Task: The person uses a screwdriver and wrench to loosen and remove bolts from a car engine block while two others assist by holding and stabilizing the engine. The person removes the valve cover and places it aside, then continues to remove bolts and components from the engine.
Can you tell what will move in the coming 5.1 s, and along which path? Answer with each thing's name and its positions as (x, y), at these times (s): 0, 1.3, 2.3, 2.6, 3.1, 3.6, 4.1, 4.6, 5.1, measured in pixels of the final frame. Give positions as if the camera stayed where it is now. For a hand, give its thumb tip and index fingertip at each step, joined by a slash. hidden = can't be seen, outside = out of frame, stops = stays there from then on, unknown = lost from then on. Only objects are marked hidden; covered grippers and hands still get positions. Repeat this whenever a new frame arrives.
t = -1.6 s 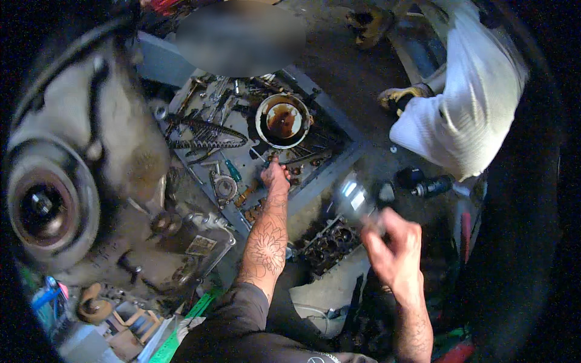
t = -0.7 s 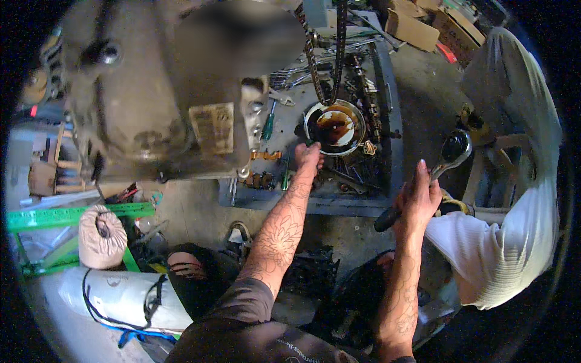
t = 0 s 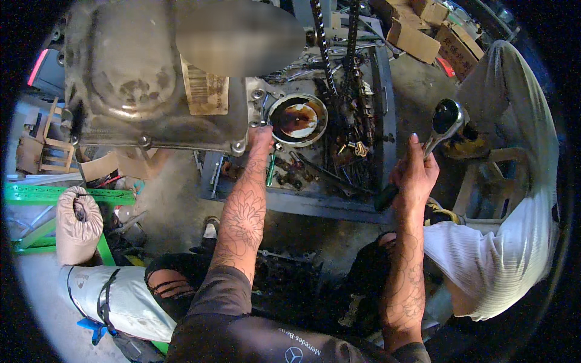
chrome ratchet wrench: (427, 147) (416, 148) (413, 148) (398, 141) (408, 132) (410, 129) (495, 173) (534, 198) (541, 182)
large green-handled screwdriver: (265, 120) (303, 155) hidden hidden (301, 181) (320, 222) hidden hidden hidden
left hand: (273, 127)/(270, 131) (300, 164)/(294, 155) (282, 139)/(272, 135) (252, 139)/(246, 137) (307, 192)/(299, 196) (321, 239)/(325, 234) unknown
right hand: (414, 136)/(412, 159) (400, 139)/(399, 157) (399, 139)/(392, 153) (382, 137)/(373, 151) (401, 130)/(393, 142) (403, 126)/(392, 138) (482, 164)/(470, 122) (549, 244)/(489, 181) unknown

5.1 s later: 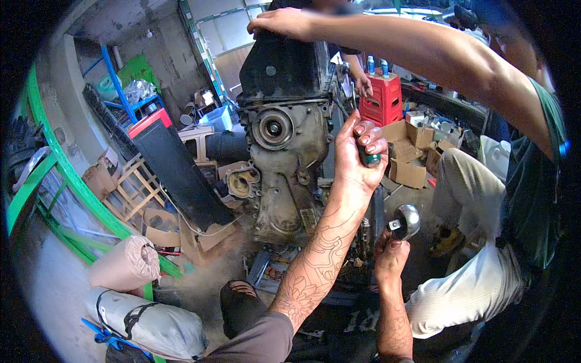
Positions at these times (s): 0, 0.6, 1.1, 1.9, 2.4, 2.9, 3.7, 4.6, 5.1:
chrome ratchet wrench: (396, 234) (396, 235) (399, 225) (424, 209) (445, 180) (439, 153) (424, 139) (476, 183) (464, 194)
large green-handled screwdriver: (358, 134) (355, 125) (359, 135) (374, 108) (378, 102) (383, 93) (376, 96) (375, 98) (371, 100)
left hand: (356, 112)/(355, 129) (349, 102)/(348, 121) (356, 109)/(352, 132) (372, 85)/(369, 95) (380, 82)/(380, 88) (384, 72)/(387, 80) (375, 80)/(378, 86) (375, 80)/(375, 83) (372, 82)/(369, 88)
right hand: (403, 239)/(381, 239) (403, 236)/(384, 238) (402, 226)/(387, 228) (435, 217)/(407, 205) (466, 187)/(429, 176) (450, 148)/(428, 162) (437, 126)/(423, 151) (478, 171)/(445, 178) (465, 179)/(442, 192)

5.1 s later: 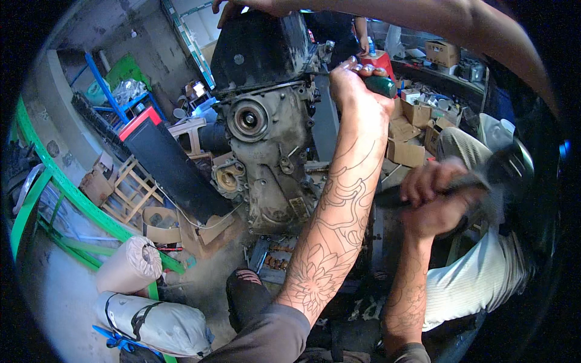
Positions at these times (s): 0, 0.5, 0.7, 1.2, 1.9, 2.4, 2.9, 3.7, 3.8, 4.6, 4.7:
chrome ratchet wrench: (463, 183) (477, 202) (462, 206) (377, 141) (406, 140) (448, 193) (465, 189) (423, 148) (431, 150) (422, 172) (416, 164)
large green-handled screwdriver: (354, 78) (363, 75) (350, 81) (340, 82) (337, 84) (351, 76) (361, 66) (369, 74) (376, 74) (360, 75) (358, 74)
left hand: (354, 59)/(351, 66) (364, 53)/(358, 64) (351, 59)/(344, 68) (344, 62)/(341, 75) (340, 62)/(333, 73) (351, 58)/(347, 60) (364, 57)/(367, 57) (355, 56)/(362, 62) (358, 56)/(365, 61) (352, 55)/(354, 60) (349, 54)/(350, 58)
right hand: (464, 165)/(437, 180) (455, 186)/(424, 175) (477, 195)/(434, 199) (385, 136)/(381, 161) (410, 144)/(389, 168) (474, 213)/(426, 193) (493, 207)/(445, 194) (431, 141)/(405, 164) (435, 142)/(408, 164) (405, 193)/(401, 197) (403, 191)/(399, 194)

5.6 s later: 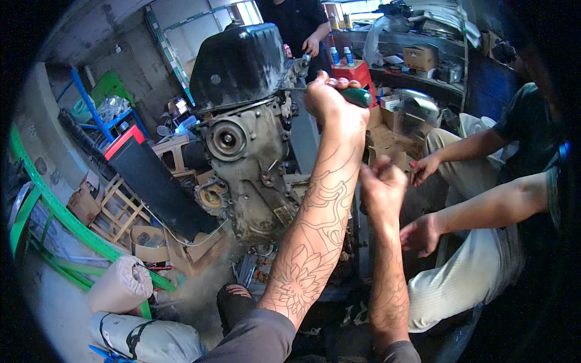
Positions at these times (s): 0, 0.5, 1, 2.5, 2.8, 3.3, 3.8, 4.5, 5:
chrome ratchet wrench: (399, 145) (397, 156) (389, 155) (425, 189) (431, 189) (427, 172) (413, 167) (374, 139) (371, 136)
left hand: (323, 71)/(326, 77) (320, 73)/(323, 80) (317, 72)/(316, 79) (317, 70)/(315, 79) (323, 68)/(323, 74) (321, 69)/(320, 76) (319, 68)/(315, 75) (317, 69)/(317, 74) (316, 65)/(315, 70)
right hand: (365, 162)/(370, 173) (364, 173)/(371, 180) (355, 172)/(362, 182) (376, 158)/(384, 177) (377, 157)/(384, 177) (380, 157)/(384, 173) (365, 166)/(369, 169) (357, 158)/(363, 165) (358, 154)/(361, 158)

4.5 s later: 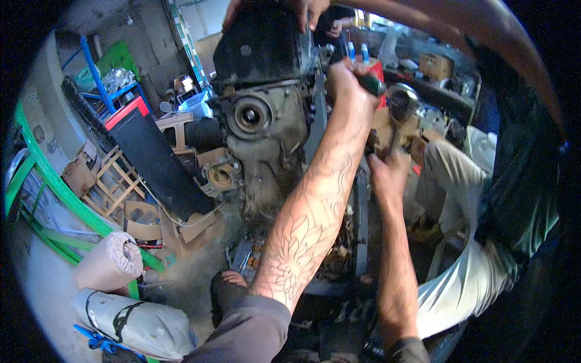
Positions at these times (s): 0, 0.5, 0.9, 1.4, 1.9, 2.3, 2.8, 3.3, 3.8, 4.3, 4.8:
chrome ratchet wrench: (396, 138) (393, 134) (425, 159) (423, 150) (450, 174) (420, 230) (420, 187) (387, 143) (368, 170) (376, 242) (383, 242)
large green-handled screwdriver: (352, 76) (353, 77) (357, 75) (355, 73) (353, 72) (361, 94) (362, 143) (336, 112) (337, 128) (337, 127) (342, 128)
left hand: (348, 59)/(348, 65) (348, 55)/(346, 60) (346, 54)/(345, 58) (347, 51)/(345, 56) (347, 53)/(346, 59) (366, 73)/(364, 78) (363, 125)/(367, 129) (329, 113)/(332, 110) (341, 138)/(348, 123) (361, 123)/(338, 120) (361, 122)/(343, 119)
right hand: (377, 155)/(382, 162) (377, 150)/(380, 155) (383, 146)/(382, 158) (373, 144)/(376, 149) (409, 157)/(417, 179) (380, 209)/(387, 228) (371, 168)/(384, 149) (347, 135)/(355, 125) (335, 151)/(348, 137) (359, 195)/(352, 207) (355, 199)/(347, 212)

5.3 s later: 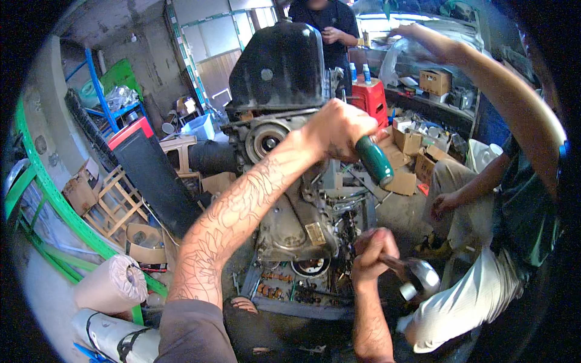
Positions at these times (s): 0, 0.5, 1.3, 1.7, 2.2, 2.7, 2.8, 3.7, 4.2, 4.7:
chrome ratchet wrench: (396, 264) (418, 165) (440, 150) (420, 145) (432, 254) (412, 252) (367, 204) (376, 234) (375, 256) (384, 259)
large green-handled screwdriver: (360, 143) (356, 127) (374, 117) (373, 131) (373, 140) (358, 137) (348, 136) (350, 154) (345, 151) (351, 147)
left hand: (381, 138)/(358, 135) (344, 125)/(366, 105) (330, 110)/(341, 75) (396, 133)/(381, 125) (397, 133)/(374, 135) (383, 127)/(360, 132) (374, 125)/(352, 131) (377, 141)/(364, 151) (373, 138)/(359, 151) (377, 136)/(361, 144)
right hand: (379, 227)/(371, 232) (373, 143)/(375, 134) (392, 122)/(387, 119) (401, 146)/(398, 134) (404, 218)/(389, 233) (385, 210)/(378, 227) (366, 214)/(365, 218) (370, 223)/(372, 226) (365, 205)/(367, 217) (367, 216)/(375, 232)

